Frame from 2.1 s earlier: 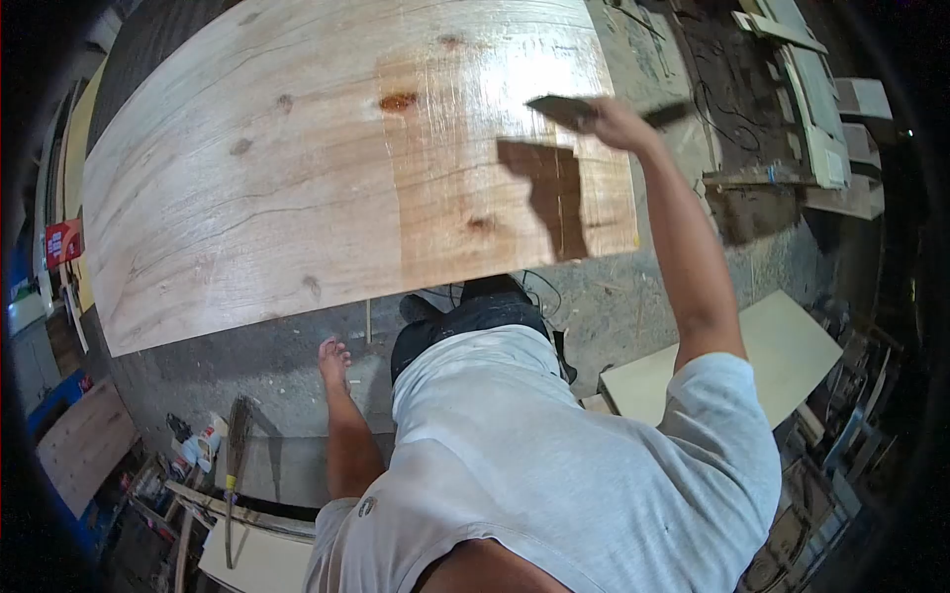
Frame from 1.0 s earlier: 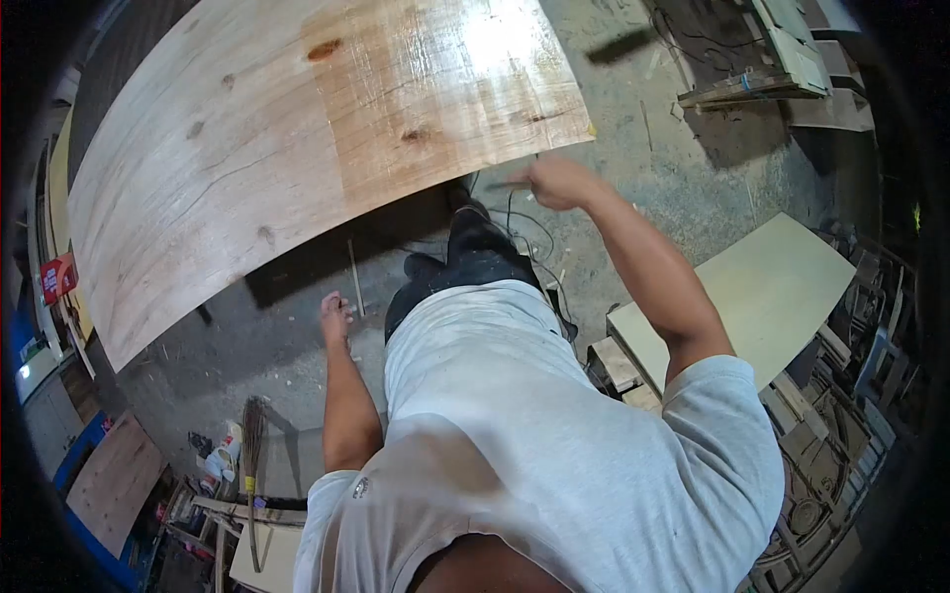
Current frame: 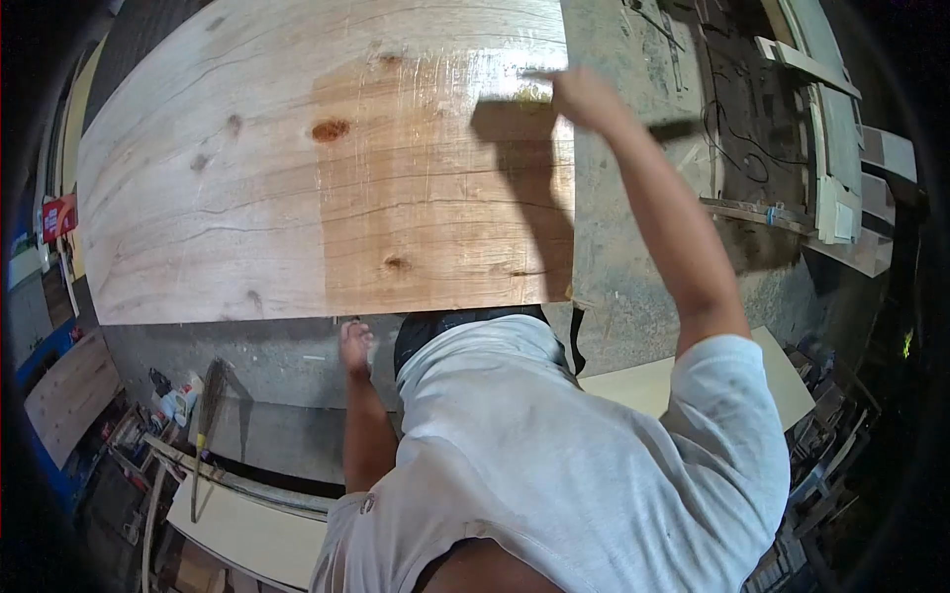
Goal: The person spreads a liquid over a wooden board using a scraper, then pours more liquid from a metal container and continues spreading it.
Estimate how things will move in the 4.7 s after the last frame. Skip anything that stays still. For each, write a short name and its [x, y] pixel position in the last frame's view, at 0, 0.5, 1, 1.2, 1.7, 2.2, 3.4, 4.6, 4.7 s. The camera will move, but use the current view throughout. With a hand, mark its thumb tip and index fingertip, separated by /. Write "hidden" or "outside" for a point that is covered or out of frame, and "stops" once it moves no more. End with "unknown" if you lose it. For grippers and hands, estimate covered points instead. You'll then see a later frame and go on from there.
flat dark scraper: [537, 77] [518, 206] [510, 338] [543, 342] [572, 319] [457, 306] [510, 322] [418, 276] [349, 285]
left hand: [355, 324]/[357, 319] [345, 347]/[348, 344] [351, 389]/[353, 385] [346, 392]/[349, 388] [350, 362]/[353, 357] [345, 389]/[347, 383] [475, 452]/[472, 447] [557, 414]/[557, 407] [559, 410]/[560, 404]
right hand: [559, 104]/[530, 83] [555, 217]/[524, 202] [537, 351]/[513, 337] [559, 352]/[542, 333] [599, 334]/[576, 317] [478, 316]/[462, 302] [530, 306]/[509, 319] [432, 251]/[427, 250] [348, 240]/[340, 249]

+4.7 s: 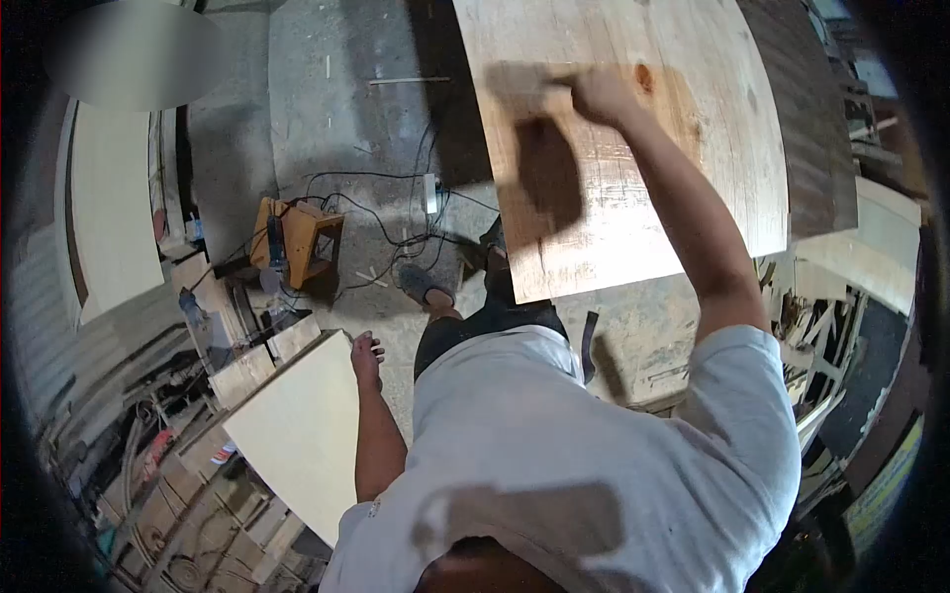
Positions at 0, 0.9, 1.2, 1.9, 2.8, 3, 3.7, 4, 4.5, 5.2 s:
flat dark scraper: [527, 85] [555, 346] [604, 157] [582, 305] [625, 278] [555, 301] [568, 196] [528, 35] outside outside
left hand: [368, 334]/[372, 333] [351, 307]/[354, 306] [355, 321]/[359, 321] [360, 303]/[363, 300] [354, 250]/[356, 245] [323, 231]/[327, 232] [332, 153]/[338, 152] [289, 138]/[293, 142] [264, 38]/[268, 42] unknown
right hand: [581, 89]/[563, 80] [586, 352]/[563, 343] [634, 172]/[629, 169] [612, 324]/[589, 308] [625, 307]/[625, 282] [554, 328]/[556, 304] [582, 206]/[576, 202] [546, 34]/[541, 40] outside outside

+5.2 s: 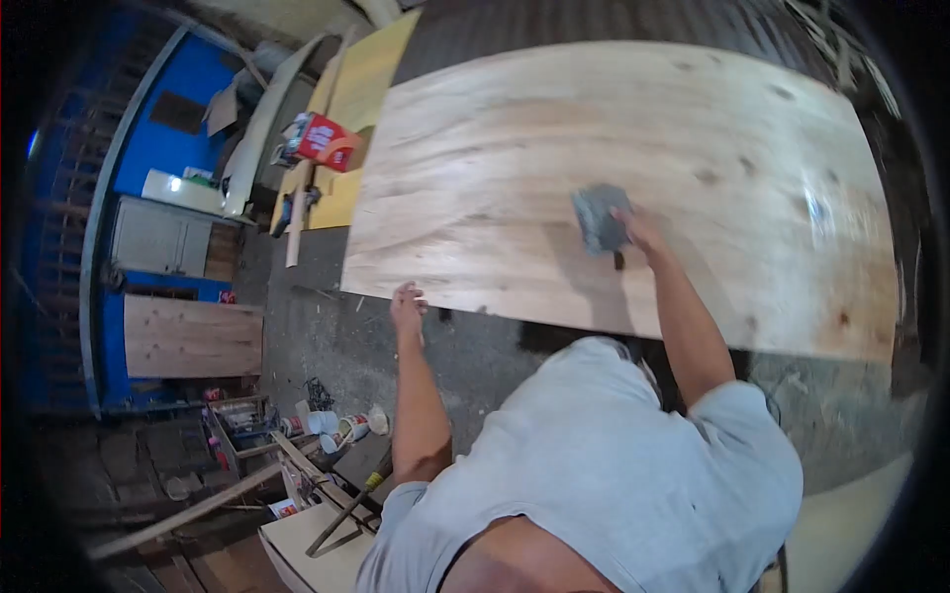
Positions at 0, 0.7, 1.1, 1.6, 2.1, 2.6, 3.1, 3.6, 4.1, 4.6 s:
flat dark scraper: [601, 218] [575, 265] [508, 376] [514, 393] [526, 406] [574, 412] [570, 411] [570, 416] [568, 359] [506, 298]
red metal glue can: [322, 142] [322, 142] [325, 141] [312, 147] [395, 191] [391, 207] [400, 206] stops
small round metal cap: hidden [295, 119] [300, 118] [292, 114] [369, 151] [369, 178] [379, 170] [323, 119] [332, 198] [341, 202]
left hand: [411, 288]/[413, 284] [315, 170]/[306, 170] [311, 141]/[290, 138] [288, 146]/[275, 134] [354, 200]/[340, 166] [339, 203]/[335, 171] [381, 184]/[387, 163] [325, 139]/[331, 121] [335, 199]/[331, 195] [331, 205]/[333, 203]
right hand: [614, 214]/[613, 215] [580, 272]/[595, 267] [500, 397]/[520, 396] [509, 410]/[526, 410] [524, 420]/[537, 415] [575, 427]/[586, 418] [573, 428]/[585, 418] [572, 432]/[584, 421] [566, 375]/[580, 366] [502, 318]/[514, 303]

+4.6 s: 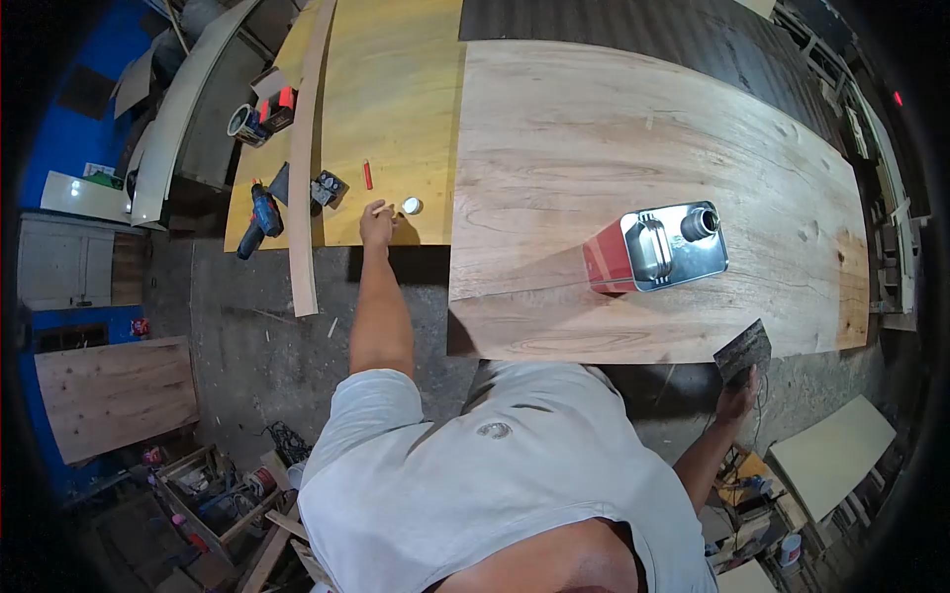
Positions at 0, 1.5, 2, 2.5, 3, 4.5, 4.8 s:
flat dark scraper: [742, 353] [792, 412] [825, 347] [826, 317] stops
red metal glue can: [655, 249] [727, 227] [821, 217] [857, 232] [864, 232] [850, 227] [845, 222]
left hand: [389, 209]/[386, 204] [738, 254]/[718, 192] [829, 234]/[832, 184] [864, 240]/[872, 204] [871, 238]/[881, 210] [858, 231]/[867, 203] [853, 226]/[862, 196]
right hand: [752, 373]/[750, 357] [799, 423]/[799, 413] [832, 354]/[828, 344] [832, 318]/[824, 311] stops

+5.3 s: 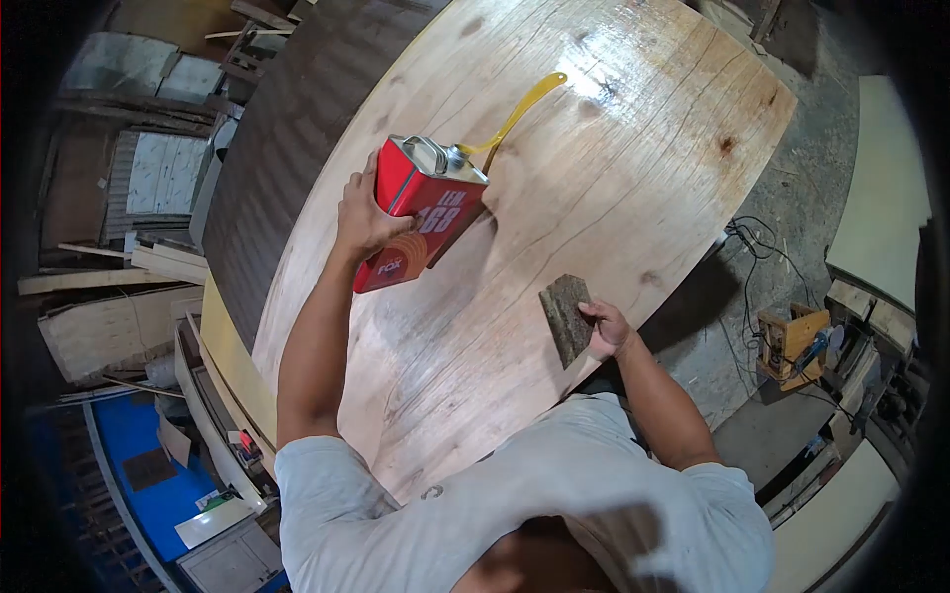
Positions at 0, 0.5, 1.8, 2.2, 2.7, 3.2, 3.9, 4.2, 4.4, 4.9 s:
flat dark scraper: [567, 317] [566, 313] [430, 446] [411, 467] [382, 472] [365, 467] [319, 453] [281, 449] [277, 451] [288, 451]
red metal glue can: [422, 208] [368, 284] [290, 412] [284, 431] [282, 454] [282, 471] [285, 492] [286, 498] stops
left hand: [411, 221]/[373, 149] [364, 299]/[323, 243] [293, 421]/[257, 392] [286, 439]/[250, 414] [285, 459]/[252, 440] [288, 474]/[256, 459] [293, 492]/[262, 484] [296, 500]/[264, 492] [296, 506]/[263, 496] [297, 508]/[265, 497]
right hand: [583, 303]/[563, 300] [578, 300]/[560, 294] [433, 444]/[425, 433] [415, 467]/[407, 456] [384, 473]/[376, 459] [364, 466]/[359, 456] [315, 453]/[315, 439] [285, 448]/[279, 444] [279, 446]/[275, 446] [289, 449]/[284, 448]

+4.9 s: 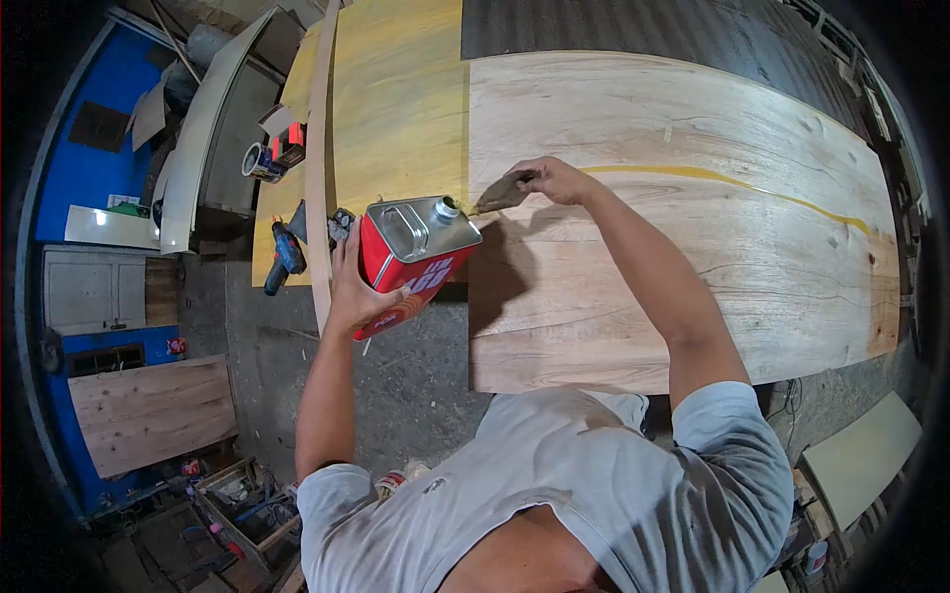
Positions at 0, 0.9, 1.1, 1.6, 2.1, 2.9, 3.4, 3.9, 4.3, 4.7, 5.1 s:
flat dark scraper: [503, 193] [564, 192] [532, 209] [525, 231] [526, 228] [555, 239] [542, 228] [517, 199] [509, 196] [468, 213] [479, 223]
red metal glue can: [416, 261] [373, 160] [367, 144] [348, 176] [358, 176] stops
small round metal cap: [428, 241] [428, 241] [428, 241] [428, 241] [425, 236] [320, 133] [328, 128] [326, 128] [326, 128] [326, 128] hidden
left hand: [406, 292]/[357, 217] [378, 180]/[316, 144] [376, 158]/[316, 140] [337, 216]/[300, 216] [430, 242]/[423, 224] [320, 133]/[316, 124] [323, 133]/[321, 131] [332, 184]/[306, 187] [328, 220]/[308, 224] [411, 391]/[406, 390] [371, 446]/[371, 448]
right hand: [518, 191]/[501, 182] [583, 201]/[575, 182] [555, 226]/[537, 211] [543, 238]/[524, 225] [552, 238]/[535, 223] [577, 250]/[569, 231] [558, 232]/[554, 214] [535, 212]/[522, 191] [529, 209]/[515, 188] [484, 218]/[462, 201] [499, 228]/[485, 217]

